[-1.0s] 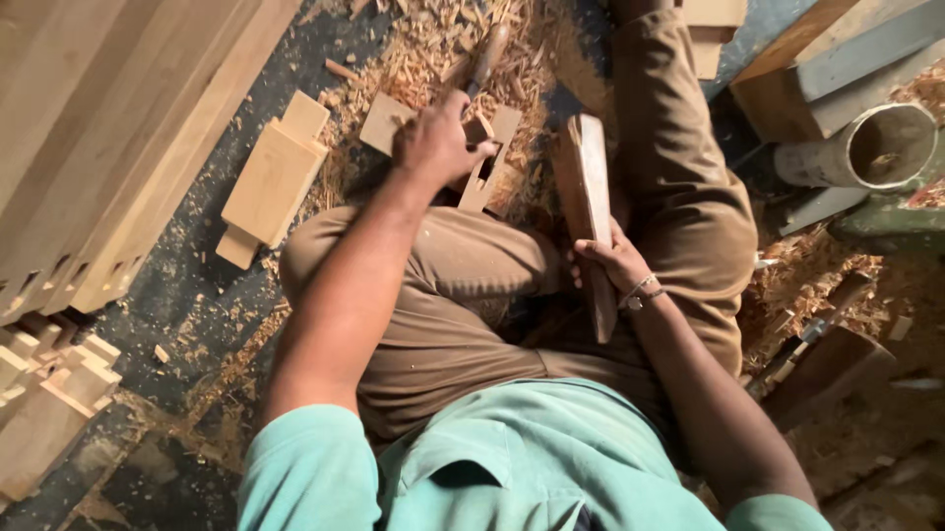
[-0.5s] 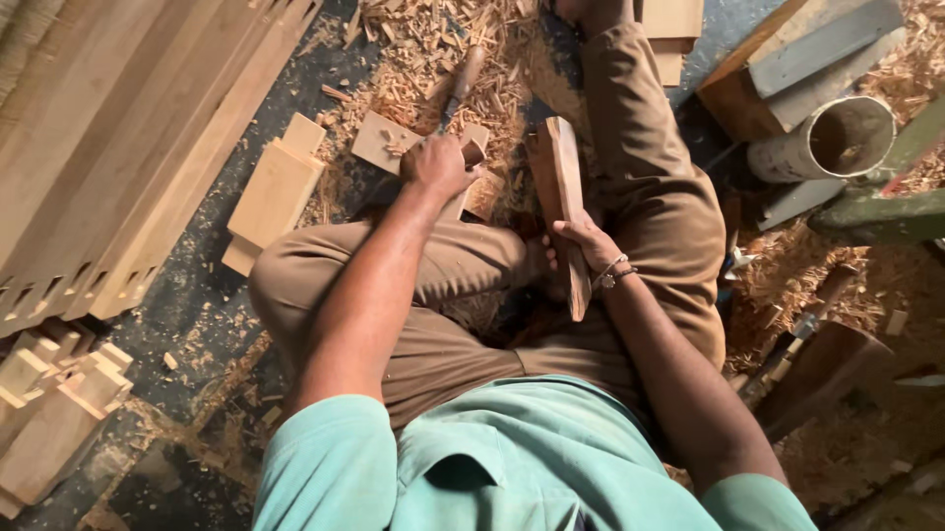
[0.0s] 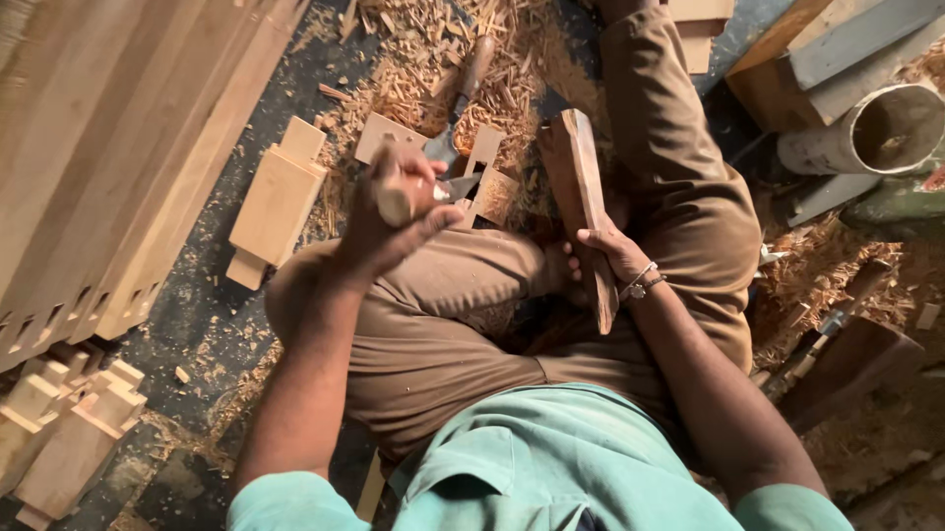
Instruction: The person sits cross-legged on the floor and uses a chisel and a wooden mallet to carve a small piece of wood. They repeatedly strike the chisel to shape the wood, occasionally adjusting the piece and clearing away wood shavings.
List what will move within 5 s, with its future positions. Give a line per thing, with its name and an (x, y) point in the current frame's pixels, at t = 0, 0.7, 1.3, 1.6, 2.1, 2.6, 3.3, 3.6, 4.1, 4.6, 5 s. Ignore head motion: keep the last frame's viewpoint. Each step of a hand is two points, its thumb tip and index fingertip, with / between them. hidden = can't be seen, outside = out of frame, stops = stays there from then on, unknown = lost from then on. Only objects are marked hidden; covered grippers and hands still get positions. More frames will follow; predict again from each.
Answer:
wooden mallet: (580, 207) (584, 214) (583, 216) (583, 216) (590, 128) (614, 144) (583, 225) (582, 228) (573, 191) (467, 214) (491, 188)
narrow chisel with wooden handle: (425, 195) (450, 229) (448, 228) (451, 228) (456, 167) (425, 140) (447, 209) (445, 213) (459, 213) (444, 191) (431, 172)
left hand: (465, 215)/(434, 179) (463, 257)/(458, 244) (460, 253)/(456, 241) (465, 252)/(463, 239) (475, 186)/(463, 174) (452, 162)/(445, 149) (459, 231)/(457, 222) (458, 235)/(454, 228) (469, 234)/(471, 223) (458, 185)/(458, 169) (471, 181)/(470, 166)
right hand: (583, 233)/(578, 213) (591, 249)/(581, 229) (588, 248)/(578, 230) (590, 251)/(581, 230) (616, 281)/(688, 217) (633, 289)/(698, 190) (573, 276)/(590, 222) (572, 278)/(586, 225) (570, 286)/(613, 209) (570, 286)/(533, 252) (584, 258)/(542, 202)

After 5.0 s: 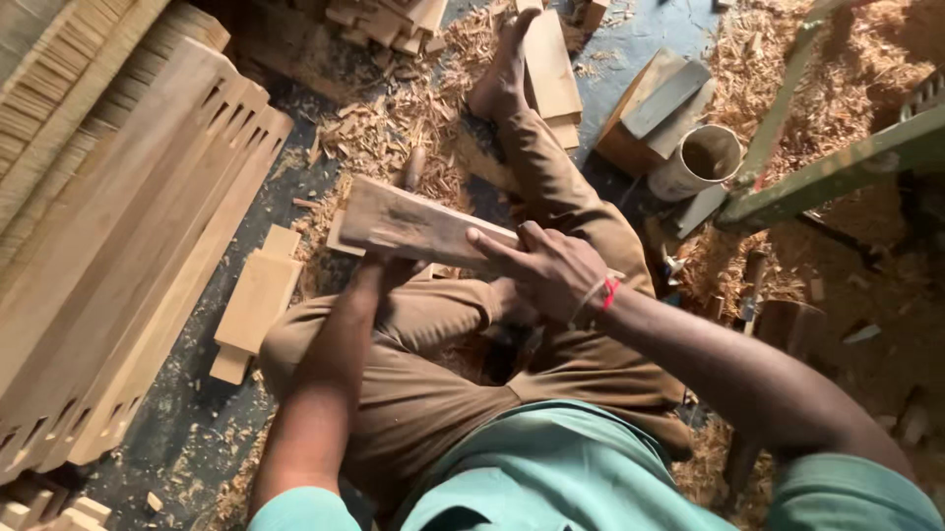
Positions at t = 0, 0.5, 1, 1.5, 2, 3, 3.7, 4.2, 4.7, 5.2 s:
wooden mallet: (431, 232) (519, 165) (552, 172) (435, 267) (424, 222) (487, 185) (448, 200) (462, 191) (514, 186) (511, 186)
narrow chisel with wooden handle: (386, 240) (369, 222) (392, 229) hidden hidden (395, 219) (425, 225) (440, 228) (355, 196) (365, 207)
left hand: (423, 260)/(421, 248) (385, 231)/(379, 218) (412, 239)/(408, 227) (426, 254)/(425, 245) (418, 241)/(417, 236) (416, 226)/(410, 222) (449, 216)/(451, 212) (457, 222)/(452, 214) (369, 204)/(364, 206) (371, 192)/(364, 197)
right hand: (516, 276)/(469, 231) (552, 267)/(585, 166) (569, 264)/(610, 168) (518, 282)/(480, 269) (500, 252)/(452, 222) (536, 247)/(538, 163) (544, 252)/(497, 206) (537, 256)/(506, 203) (544, 253)/(547, 168) (539, 258)/(549, 162)

